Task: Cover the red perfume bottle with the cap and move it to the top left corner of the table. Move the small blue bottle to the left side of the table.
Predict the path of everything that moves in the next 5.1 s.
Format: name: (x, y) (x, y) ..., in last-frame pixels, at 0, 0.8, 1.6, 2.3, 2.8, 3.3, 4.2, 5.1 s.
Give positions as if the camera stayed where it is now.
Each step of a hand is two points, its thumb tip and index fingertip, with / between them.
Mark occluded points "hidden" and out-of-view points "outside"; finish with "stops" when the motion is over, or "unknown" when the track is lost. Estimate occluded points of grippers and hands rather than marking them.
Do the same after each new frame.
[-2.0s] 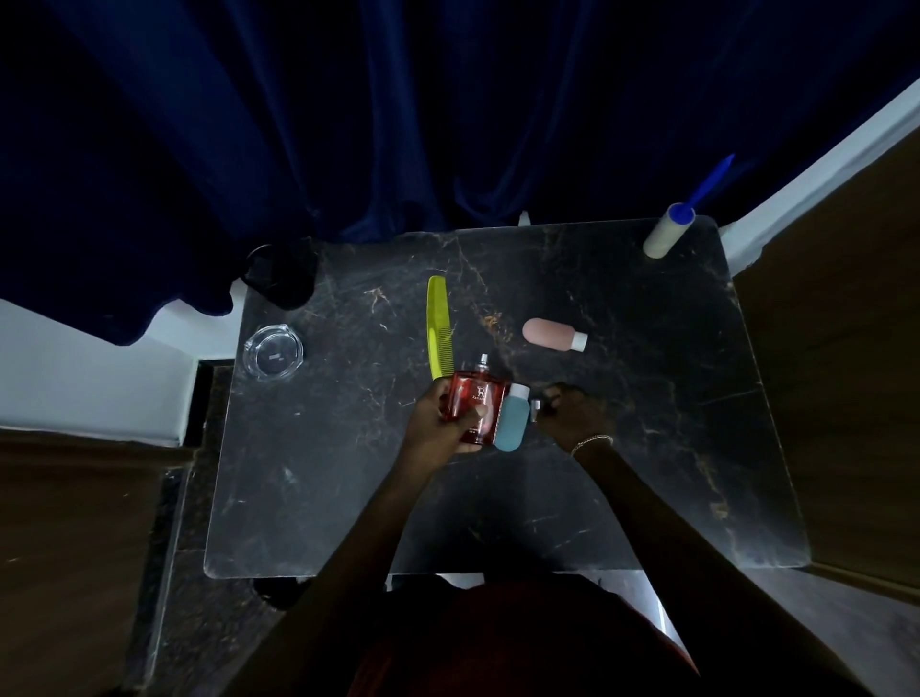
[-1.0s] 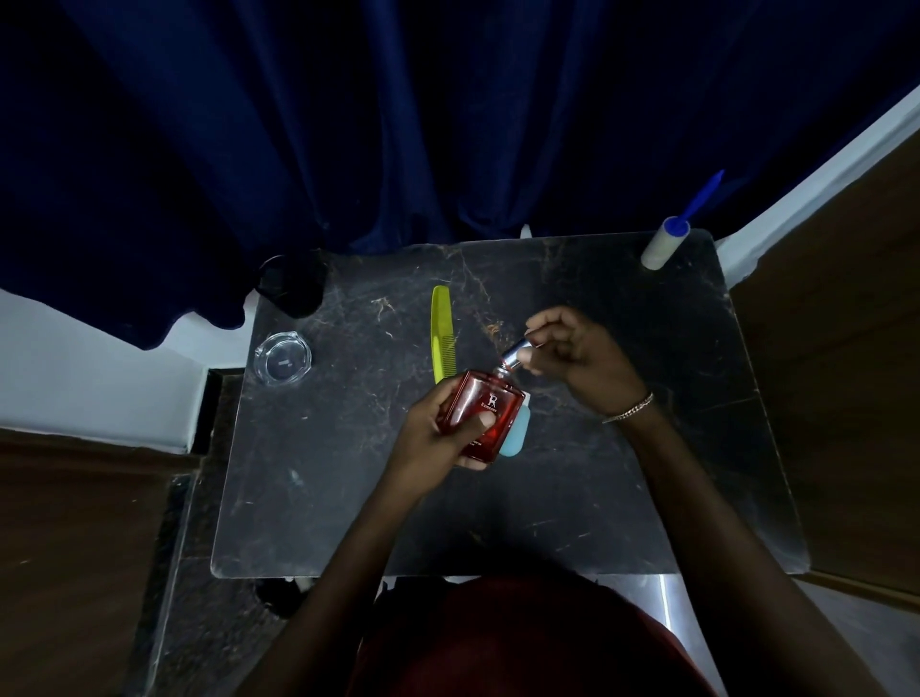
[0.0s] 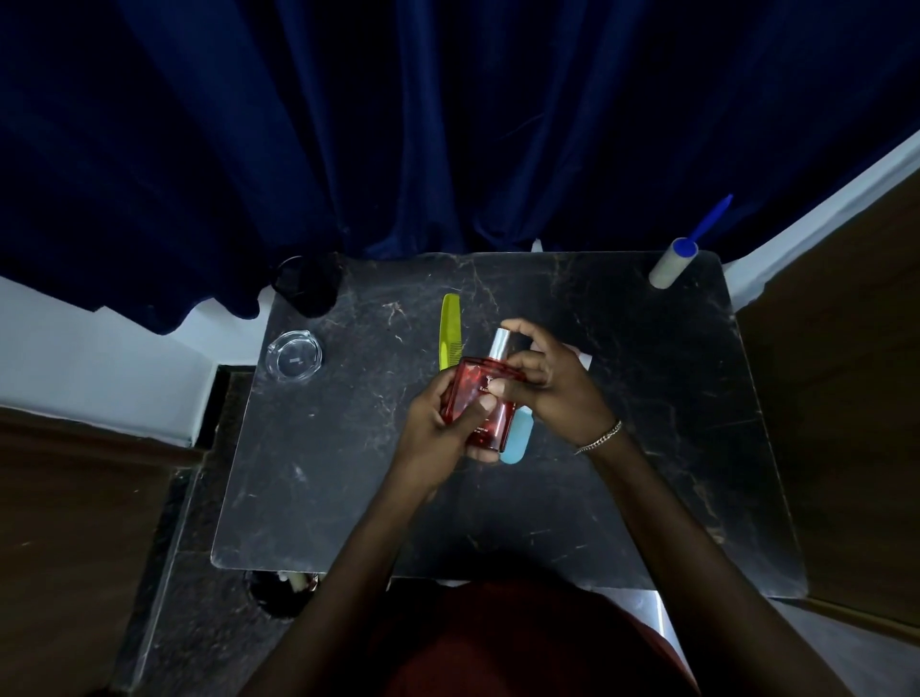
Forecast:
red perfume bottle: (483, 402) (432, 376) (377, 294) (368, 281) stops
silver perfume cap: (500, 343) (438, 327) (369, 269) (358, 262) stops
small blue bottle: (519, 435) (519, 435) (519, 435) (519, 435) (519, 435) (519, 435) (518, 428) (498, 413)
left hand: (491, 394)/(486, 369) (430, 367)/(423, 346) (375, 329)/(364, 286) (373, 310)/(357, 274) (366, 331)/(349, 312) (401, 379)/(392, 340) (521, 437)/(504, 401) (472, 413)/(484, 414)
right hand: (487, 385)/(500, 324) (443, 385)/(445, 363) (380, 303)/(378, 283) (376, 290)/(373, 272) (387, 314)/(404, 275) (427, 378)/(446, 336) (542, 438)/(547, 414) (516, 432)/(513, 415)

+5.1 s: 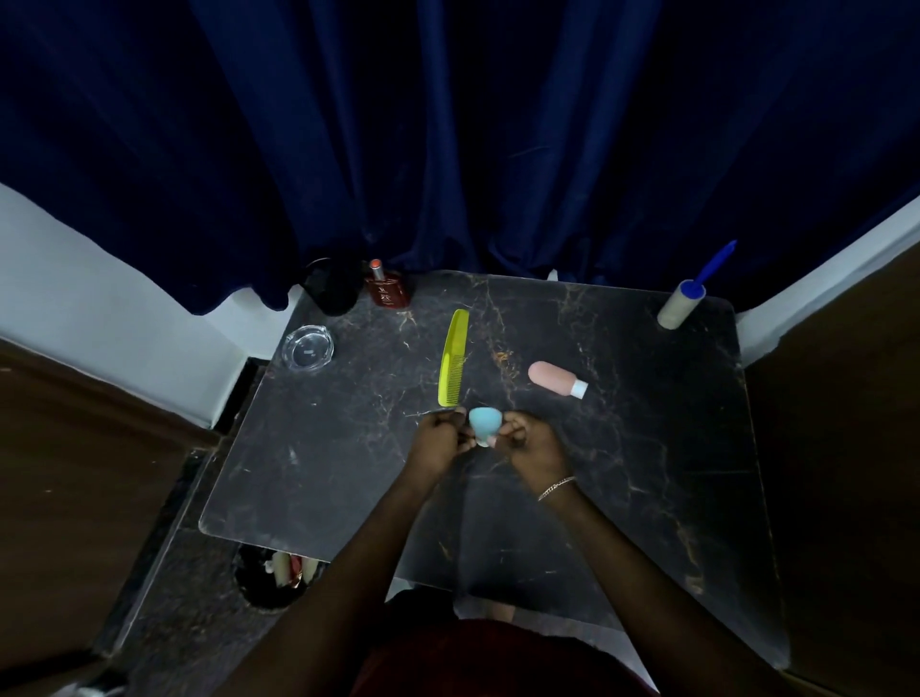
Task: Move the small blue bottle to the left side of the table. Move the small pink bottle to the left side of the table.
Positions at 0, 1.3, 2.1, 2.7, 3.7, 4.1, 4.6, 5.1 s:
small blue bottle: (484, 424) (376, 331) stops
small pink bottle: (556, 379) (556, 379) (556, 379) (556, 379) (556, 379) (554, 378) (551, 378) (522, 377)
left hand: (457, 419)/(469, 421) (365, 339)/(368, 326) (361, 341)/(362, 322) (346, 344)/(339, 320) (521, 366)/(516, 332) (537, 366)/(509, 355) (551, 393)/(553, 389) (515, 388)/(509, 387)
right hand: (497, 443)/(497, 426) (373, 343)/(382, 334) (374, 343)/(384, 319) (383, 357)/(401, 326) (553, 374)/(570, 344) (570, 374)/(581, 358) (564, 388)/(569, 383) (531, 396)/(536, 387)

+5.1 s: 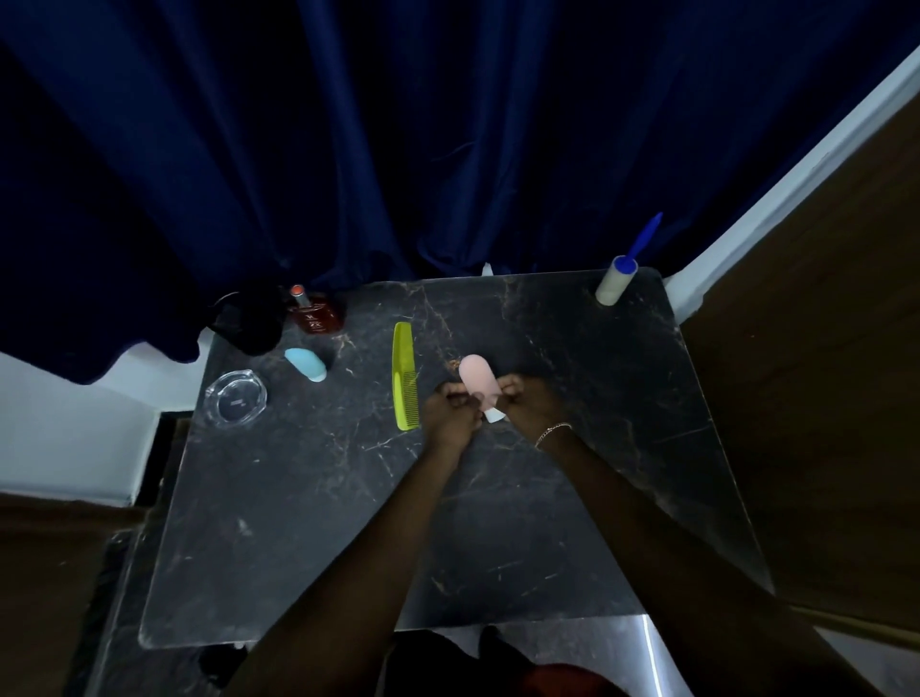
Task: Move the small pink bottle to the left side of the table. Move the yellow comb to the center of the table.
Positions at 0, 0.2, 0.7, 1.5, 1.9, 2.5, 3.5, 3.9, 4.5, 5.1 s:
small pink bottle: (482, 384) (446, 387) (348, 389) (299, 406) (292, 413) stops
yellow comb: (404, 375) (404, 375) (404, 375) (404, 375) (404, 375) (404, 375) (404, 375) (404, 373) (418, 343) (407, 381)
left hand: (478, 398)/(471, 398) (441, 403)/(433, 396) (338, 406)/(330, 398) (286, 423)/(278, 404) (282, 431)/(276, 410) (275, 438)/(274, 415) (380, 390)/(368, 358) (393, 396)/(393, 388) (374, 347)/(408, 371) (392, 384)/(393, 369)
right hand: (497, 403)/(499, 392) (462, 408)/(463, 391) (361, 410)/(369, 402) (298, 412)/(303, 402) (279, 419)/(298, 407) (298, 434)/(304, 401) (390, 398)/(409, 385) (413, 391)/(420, 375) (449, 363)/(439, 360) (415, 382)/(422, 356)

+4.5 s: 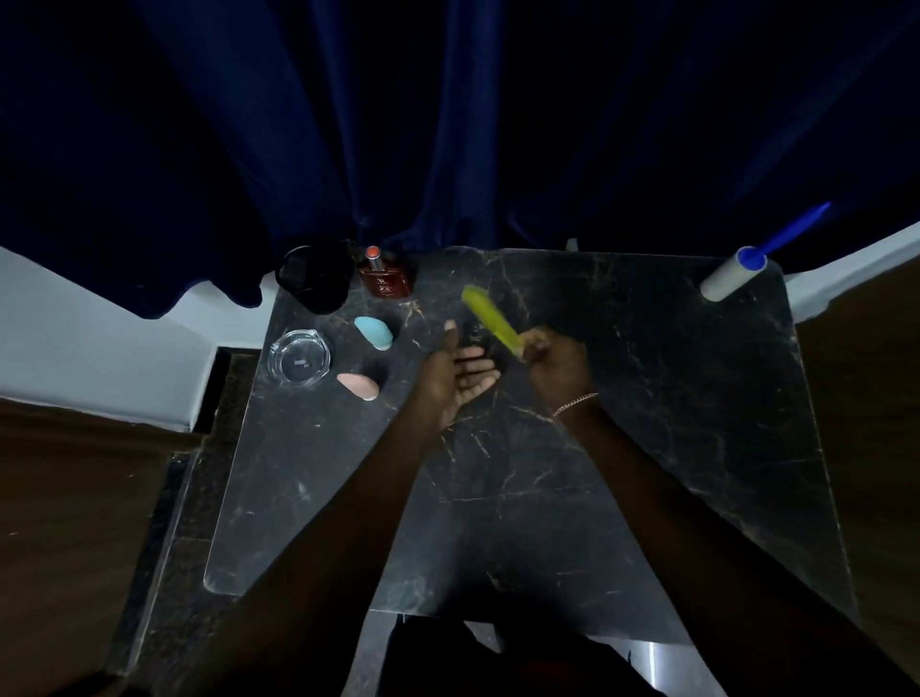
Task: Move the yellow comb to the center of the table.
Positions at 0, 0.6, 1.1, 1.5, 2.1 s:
yellow comb: (497, 325) (481, 365) (462, 349) (456, 347) (453, 352)
left hand: (453, 327)/(485, 356) (466, 368)/(470, 354) (456, 362)/(455, 345) (453, 359)/(443, 342) (452, 375)/(445, 358)
right hand: (532, 353)/(521, 348) (491, 369)/(500, 340) (465, 366)/(475, 332) (468, 357)/(466, 334) (471, 374)/(471, 344)

